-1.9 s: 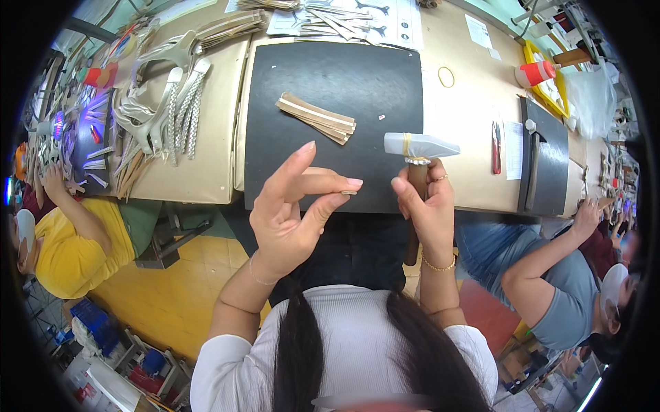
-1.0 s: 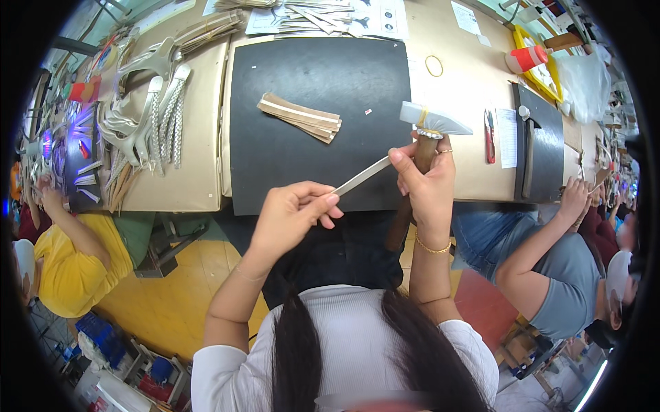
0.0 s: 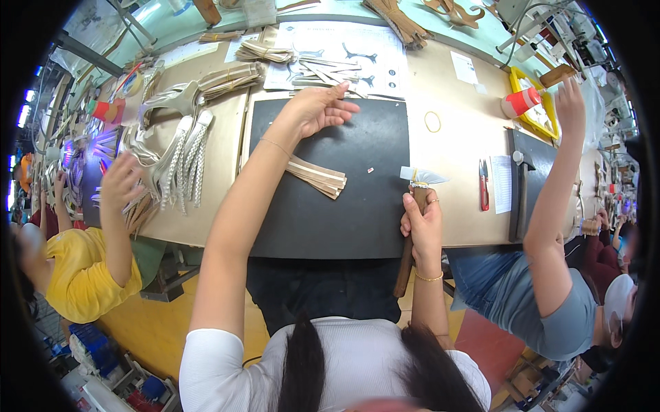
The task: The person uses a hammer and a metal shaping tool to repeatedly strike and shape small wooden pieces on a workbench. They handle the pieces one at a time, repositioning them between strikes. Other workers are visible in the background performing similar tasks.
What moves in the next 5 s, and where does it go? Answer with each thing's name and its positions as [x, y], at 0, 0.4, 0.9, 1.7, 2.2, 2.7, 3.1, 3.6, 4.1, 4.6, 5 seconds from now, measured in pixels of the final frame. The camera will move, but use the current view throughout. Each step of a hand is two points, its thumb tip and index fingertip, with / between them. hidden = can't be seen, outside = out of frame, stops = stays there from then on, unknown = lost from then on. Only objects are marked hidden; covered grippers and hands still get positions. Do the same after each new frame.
hammer with wrapped head and wooden handle: [420, 188] [411, 188] [401, 196] [380, 177] [379, 176] [378, 187] [385, 201] [375, 208] [371, 199] [373, 195] [368, 202]
tan and cream strip: hidden hidden hidden hidden [302, 179] [297, 204] [333, 212] stops
tan and cream strip: hidden hidden [308, 155] [300, 154] [294, 152] stops
stack of tan strips with white stripes: [312, 174] [315, 176] [305, 163] [300, 161] [294, 153] stops
left hand: [345, 87]/[347, 98] [319, 178]/[324, 158] [312, 164]/[304, 146] [306, 178]/[302, 169] [300, 187]/[289, 178] [307, 195]/[305, 186] [344, 205]/[344, 199] [346, 212]/[355, 200] [347, 213]/[351, 202] [345, 216]/[353, 201] [353, 217]/[354, 203]
right hand: [405, 191]/[409, 190] [398, 193]/[402, 191] [388, 202]/[393, 194] [371, 188]/[379, 176] [372, 187]/[382, 171] [375, 200]/[381, 187] [387, 214]/[390, 196] [381, 223]/[383, 198] [377, 216]/[380, 187] [378, 215]/[380, 183] [375, 219]/[377, 189]

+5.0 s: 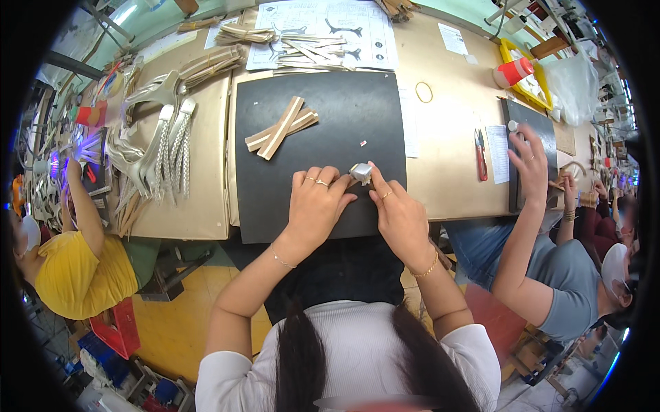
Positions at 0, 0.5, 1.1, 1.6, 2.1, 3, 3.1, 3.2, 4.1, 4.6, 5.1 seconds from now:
hammer with wrapped head and wooden handle: [363, 177] [371, 184] [367, 183] [367, 183] [368, 180] [374, 190] [369, 189] [367, 179] [357, 182] [352, 187] [359, 186]
left hand: [349, 194]/[348, 180] [349, 183]/[345, 180] [348, 182]/[344, 181] [349, 184]/[344, 184] [350, 182]/[345, 184] [345, 189]/[341, 191] [346, 190]/[341, 192] [346, 189]/[341, 192] [340, 192]/[337, 192] [341, 194]/[336, 190] [336, 196]/[332, 195]
right hand: [372, 194]/[371, 163] [378, 203]/[378, 170] [375, 202]/[375, 170] [374, 201]/[374, 170] [378, 199]/[378, 164] [374, 205]/[372, 170] [373, 206]/[370, 171] [378, 200]/[376, 166] [371, 201]/[367, 167] [365, 206]/[361, 172] [364, 206]/[362, 171]

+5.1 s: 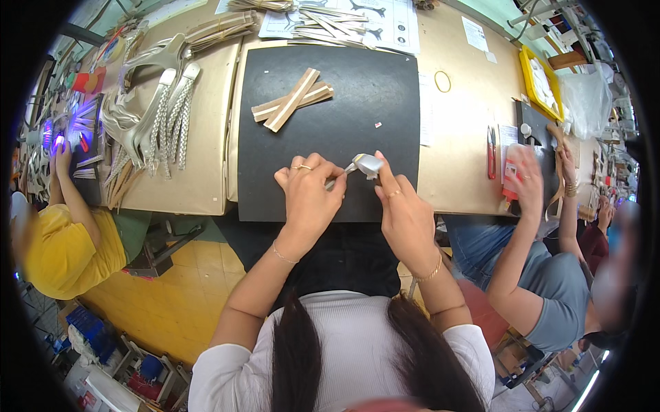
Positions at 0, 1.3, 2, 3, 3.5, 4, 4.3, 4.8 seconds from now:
hammer with wrapped head and wooden handle: [369, 169] [370, 156] [384, 156] [358, 169] [367, 163] [351, 176] [350, 177] [364, 180]
tan and cream strip: [332, 183] [345, 168] [340, 175] [346, 171] stops
left hand: [342, 177]/[339, 176] [352, 164]/[348, 164] [347, 171]/[343, 172] [344, 175]/[339, 176] [339, 181]/[335, 179] [337, 181]/[334, 183] [338, 183]/[335, 181] [333, 186]/[330, 185]
right hand: [373, 191]/[374, 154] [382, 176]/[384, 139] [378, 178]/[381, 141] [372, 189]/[369, 152] [377, 187]/[376, 149] [369, 195]/[366, 155] [364, 197]/[361, 160] [363, 199]/[360, 159]

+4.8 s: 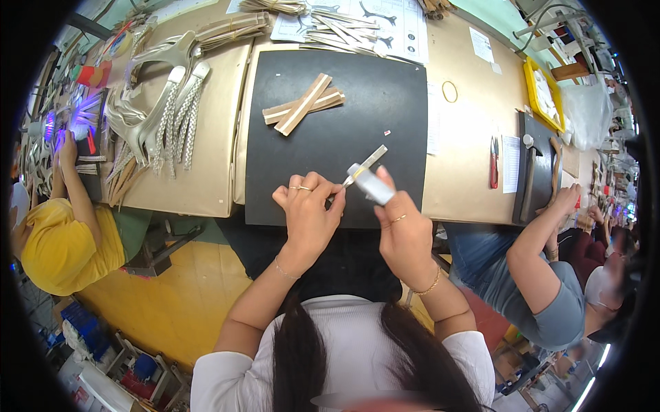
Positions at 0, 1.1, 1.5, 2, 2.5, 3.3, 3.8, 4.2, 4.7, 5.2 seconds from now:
hammer with wrapped head and wooden handle: [372, 187] [387, 159] [366, 168] [355, 179] [355, 178] [419, 158] [405, 144] [424, 151] [409, 160] [405, 162]
tan and cream strip: [354, 176] [361, 160] [363, 159] [365, 159] [365, 157] [364, 159] [373, 152] [364, 109] hidden hidden
left hand: [340, 192]/[337, 191] [349, 176]/[345, 176] [343, 181]/[339, 180] [343, 184]/[339, 183] [339, 187]/[335, 185] [342, 185]/[342, 173] [361, 169]/[360, 154] [356, 120]/[352, 117] [323, 90]/[311, 80] [309, 102]/[298, 94]
right hand: [370, 205]/[369, 166] [384, 183]/[390, 144] [376, 190]/[375, 153] [368, 197]/[367, 159] [367, 200]/[364, 159] [414, 179]/[423, 140] [404, 163]/[412, 127] [421, 167]/[427, 143] [411, 174]/[413, 154] [408, 176]/[412, 156]

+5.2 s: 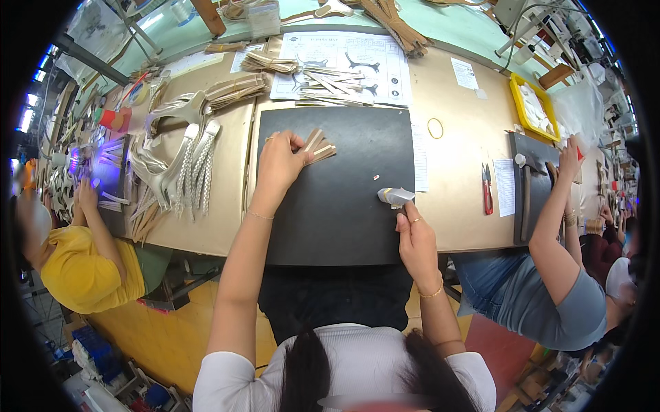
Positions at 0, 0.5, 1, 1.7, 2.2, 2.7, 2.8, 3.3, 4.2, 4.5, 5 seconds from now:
hammer with wrapped head and wooden handle: [397, 201] [397, 202] [384, 212] [369, 207] [375, 207] [378, 214] [376, 214] [374, 212] [388, 213] [384, 207] [369, 208]
tan and cream strip: [302, 153] [313, 192] [339, 217] [339, 220] [338, 220] [335, 221] [335, 221] [331, 223] [333, 223] [333, 226] [339, 223]
left hand: [309, 153]/[298, 146] [321, 191]/[326, 174] [346, 212]/[351, 203] [348, 221]/[355, 207] [348, 222]/[355, 207] [356, 213]/[353, 208] [355, 212]/[353, 207] [355, 211]/[352, 209] [355, 211]/[351, 210] [354, 212]/[351, 210] [349, 216]/[345, 214]
right hand: [401, 214]/[404, 195] [400, 216]/[403, 196] [389, 226]/[391, 201] [377, 224]/[378, 192] [376, 224]/[378, 191] [382, 232]/[385, 199] [382, 232]/[384, 200] [380, 229]/[381, 198] [382, 229]/[386, 194] [379, 224]/[382, 190] [375, 224]/[375, 194]

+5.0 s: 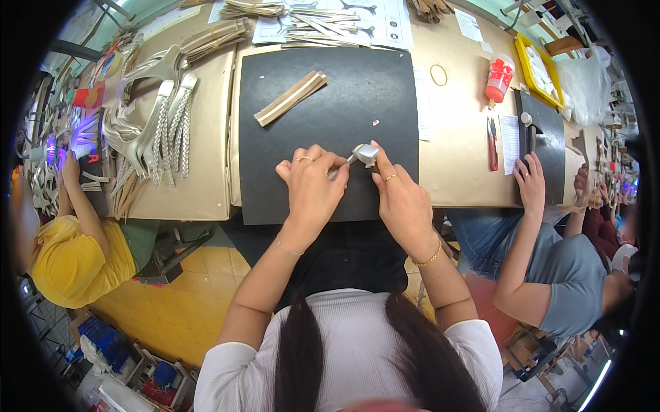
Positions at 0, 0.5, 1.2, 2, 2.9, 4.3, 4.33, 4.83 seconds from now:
hammer with wrapped head and wooden handle: [367, 158] [380, 148] [354, 165] [393, 129] [362, 152] [361, 160] [365, 159] [351, 166]
tan and cream strip: [334, 174] [332, 176] [333, 177] [343, 162] stops
left hand: [345, 167]/[340, 165] [346, 166]/[342, 167] [341, 171]/[337, 171] [354, 153]/[350, 154] [348, 160]/[344, 160] [340, 174]/[335, 171] stops
right hand: [375, 176]/[374, 142] [382, 171]/[385, 132] [369, 183]/[365, 144] [390, 152]/[393, 115] [379, 170]/[377, 132] [372, 180]/[369, 144] [374, 180]/[371, 143] [363, 186]/[356, 150]

